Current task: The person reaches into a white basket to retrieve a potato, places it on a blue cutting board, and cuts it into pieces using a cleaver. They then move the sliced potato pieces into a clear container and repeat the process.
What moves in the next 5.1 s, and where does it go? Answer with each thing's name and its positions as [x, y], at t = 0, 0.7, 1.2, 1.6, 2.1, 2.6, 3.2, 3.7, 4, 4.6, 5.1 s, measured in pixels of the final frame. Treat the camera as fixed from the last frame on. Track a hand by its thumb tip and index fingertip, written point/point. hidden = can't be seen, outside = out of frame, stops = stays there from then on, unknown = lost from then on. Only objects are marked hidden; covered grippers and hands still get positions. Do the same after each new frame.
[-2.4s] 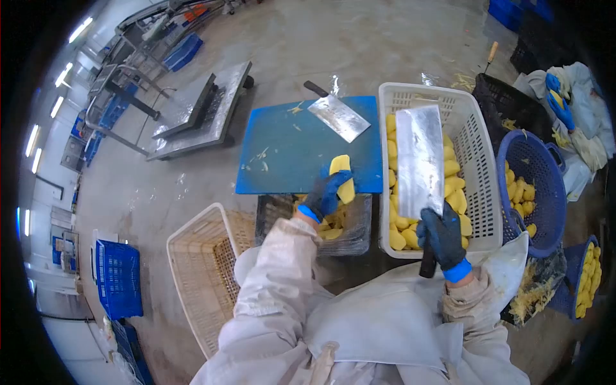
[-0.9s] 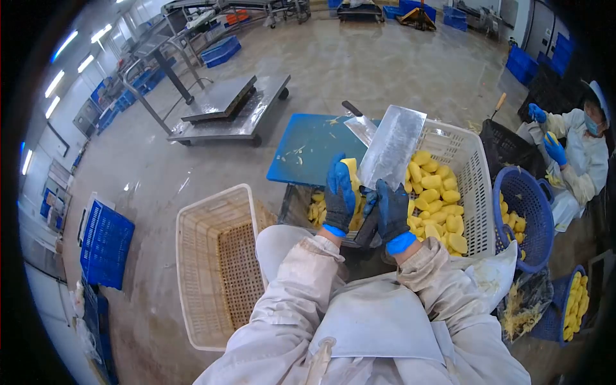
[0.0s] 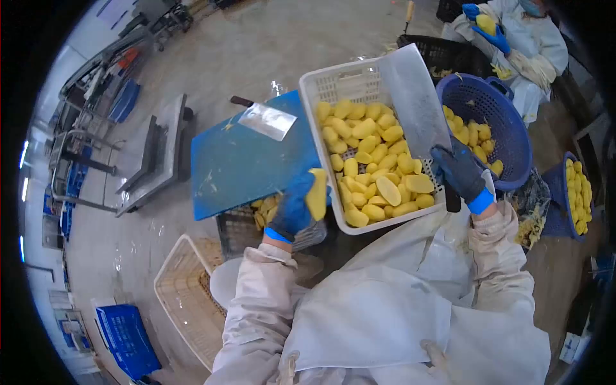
large steel cleaver: [422, 117] [449, 126] [436, 124] [345, 143] [254, 179] [246, 168] [279, 142] [410, 124] [435, 123] [450, 130] [452, 126]
peeled potato: hidden hidden [373, 127] [256, 169] [249, 177] [250, 174] [244, 170] [282, 163] [308, 159] hidden hidden
peeled potato: hidden hidden hidden hidden hidden hidden hidden hidden hidden [353, 158] [366, 142]
left hand: [308, 176]/[320, 169] [383, 156]/[386, 142] [380, 130]/[370, 117] [249, 160]/[244, 153] [234, 172]/[234, 167] [237, 174]/[235, 169] [253, 182]/[233, 171] [268, 153]/[254, 145] [314, 154]/[309, 143] [359, 167]/[348, 158] [366, 137]/[369, 136]
right hand: [433, 151]/[431, 148] [456, 152]/[454, 150] [448, 154]/[447, 152] [366, 175]/[365, 173] [269, 203]/[277, 195] [266, 195]/[272, 191] [299, 167]/[303, 162] [424, 155]/[423, 153] [443, 151]/[443, 149] [458, 153]/[457, 152] [460, 148]/[458, 147]

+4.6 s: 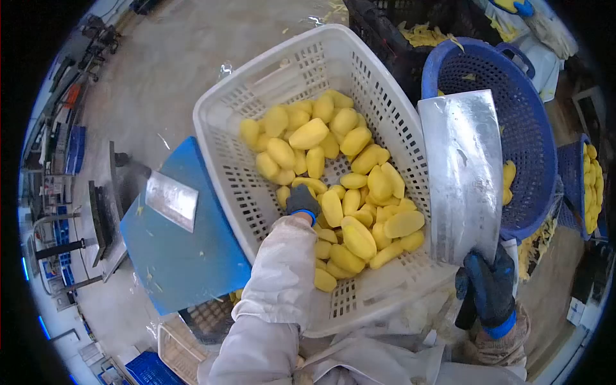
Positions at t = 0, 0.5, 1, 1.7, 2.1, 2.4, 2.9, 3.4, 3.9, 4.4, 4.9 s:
large steel cleaver: [463, 195] [468, 192] [380, 269] [182, 310] [160, 273] [191, 326] [423, 234] [444, 237] [462, 241] [446, 213] [410, 240]
peeled potato: [308, 187] [315, 184] [186, 262] [187, 272] [179, 263] [186, 278] [207, 260] [167, 278] [237, 284] hidden hidden
left hand: [318, 200]/[302, 188] [313, 179]/[319, 170] [183, 265]/[172, 254] [182, 275]/[169, 265] [187, 277]/[174, 265] [182, 280]/[168, 270] [206, 247]/[193, 241] [160, 273]/[151, 258] [257, 294]/[234, 267] [324, 217]/[310, 189] [229, 272]/[213, 238]
right hand: [471, 254]/[469, 251] [478, 254]/[474, 246] [399, 316]/[399, 306] [212, 336]/[220, 323] [191, 297]/[201, 289] [230, 354]/[236, 342] [433, 280]/[432, 276] [452, 282]/[455, 268] [465, 290]/[466, 271] [455, 273]/[453, 269] [424, 289]/[425, 280]

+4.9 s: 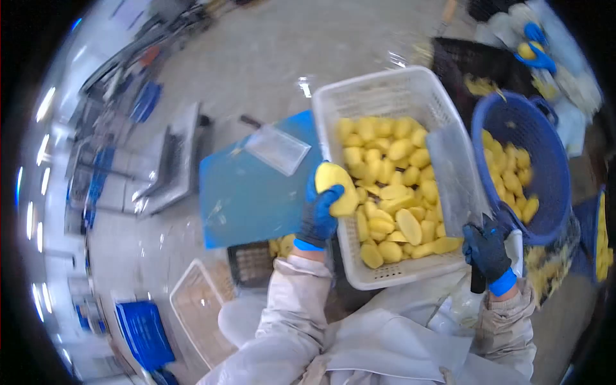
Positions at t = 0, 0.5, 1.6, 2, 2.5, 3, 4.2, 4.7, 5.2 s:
large steel cleaver: [457, 193] [268, 231] [239, 208] [238, 216] [469, 184] [487, 179] [427, 195] [276, 219] [287, 204]
peeled potato: [336, 189] [259, 215] [259, 211] [261, 208] [326, 183] hidden hidden hidden hidden
peeled potato: hidden hidden hidden hidden hidden hidden [280, 198] [262, 213] [258, 208]
left hand: [338, 188]/[331, 166] [245, 209]/[241, 205] [250, 218]/[245, 210] [249, 202]/[242, 192] [334, 197]/[316, 169] [422, 186]/[422, 174] [286, 183]/[274, 181] [270, 194]/[262, 185] [271, 194]/[261, 184]
right hand: [464, 229]/[464, 226] [286, 263]/[294, 255] [254, 240]/[265, 227] [260, 249]/[261, 235] [473, 215]/[474, 209] [491, 216]/[490, 213] [434, 236]/[435, 230] [292, 250]/[304, 240] [300, 227]/[307, 224]

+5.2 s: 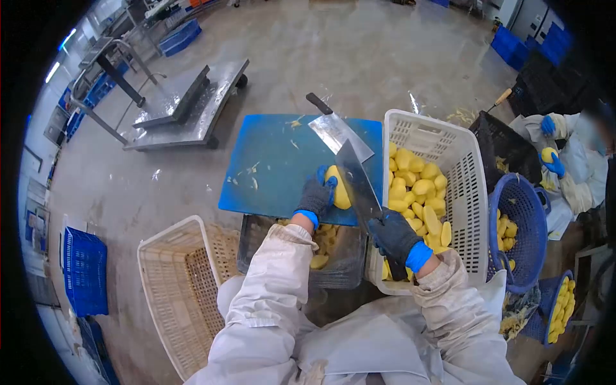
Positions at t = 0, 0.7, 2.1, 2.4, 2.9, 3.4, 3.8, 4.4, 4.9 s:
large steel cleaver: [362, 194] [325, 192] [331, 223] [343, 231] [481, 235] [422, 244] [325, 240] [325, 218] [481, 238]
peeled potato: [338, 187] [351, 186] [351, 186] [351, 186] [365, 188] [341, 168] [278, 213] [263, 219] [329, 226]
peeled potato half: hidden [329, 202] [307, 206] [298, 216] hidden hidden hidden hidden hidden
left hand: [334, 179]/[324, 166] [319, 190]/[310, 178] [295, 205]/[291, 200] [286, 217]/[289, 208] [359, 185]/[364, 166] [340, 184]/[335, 166] [280, 223]/[275, 211] [265, 216]/[268, 210] [323, 232]/[336, 206]
right hand: [370, 220]/[371, 220] [345, 237]/[348, 224] [352, 258]/[353, 247] [360, 265]/[365, 255] [475, 268]/[473, 268] [430, 281]/[432, 279] [342, 269]/[345, 260] [342, 246]/[343, 234] [477, 266]/[475, 265]

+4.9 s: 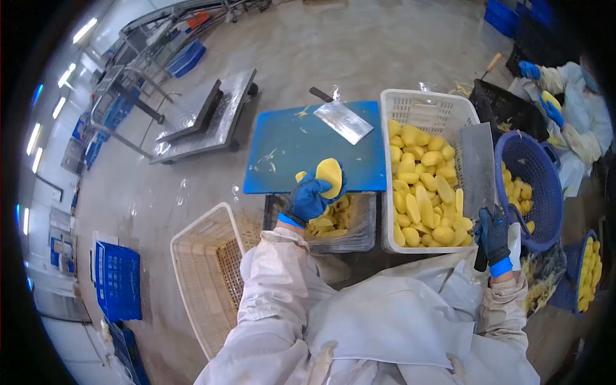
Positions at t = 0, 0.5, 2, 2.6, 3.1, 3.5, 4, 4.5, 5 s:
large steel cleaver: [478, 183] [459, 192] [298, 243] [295, 220] [289, 209] [304, 204] [290, 243] [287, 228] [285, 226]
peeled potato: [328, 178] [358, 177] [278, 215] [279, 219] [295, 218] [278, 222] [268, 214] [281, 211] [287, 213]
left hand: [326, 186]/[335, 166] [349, 182]/[359, 167] [287, 223]/[288, 207] [273, 212]/[284, 207] [287, 217]/[300, 210] [274, 213]/[284, 197] [285, 211]/[278, 206] [293, 213]/[292, 207] [290, 210]/[295, 205]
right hand: [480, 210]/[479, 211] [468, 222]/[465, 225] [351, 261]/[342, 244] [341, 251]/[335, 232] [333, 235]/[333, 225] [341, 239]/[339, 223] [341, 264]/[334, 249] [329, 248]/[327, 242] [324, 243]/[324, 239]

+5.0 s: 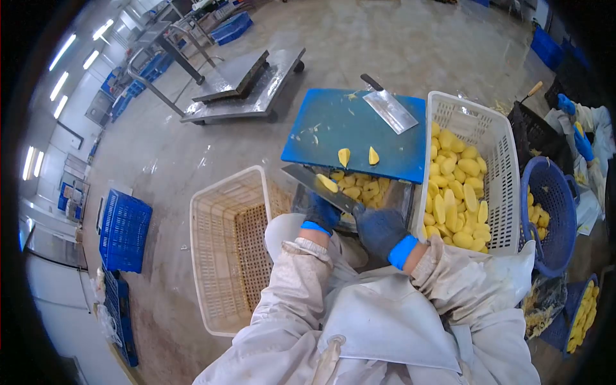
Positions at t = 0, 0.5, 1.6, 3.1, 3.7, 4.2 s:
large steel cleaver: [327, 193] [367, 170] [335, 194] [513, 184] [526, 198] [531, 204]
left hand: [330, 181]/[336, 178] [309, 174]/[337, 167] [318, 178]/[331, 178] [386, 169]/[381, 164] [477, 187]/[476, 177] [478, 212]/[474, 210]
right hand: [363, 217]/[363, 213] [381, 202]/[383, 199] [375, 221]/[374, 214] [514, 210]/[511, 210] [527, 218]/[526, 219] [528, 225]/[527, 222]

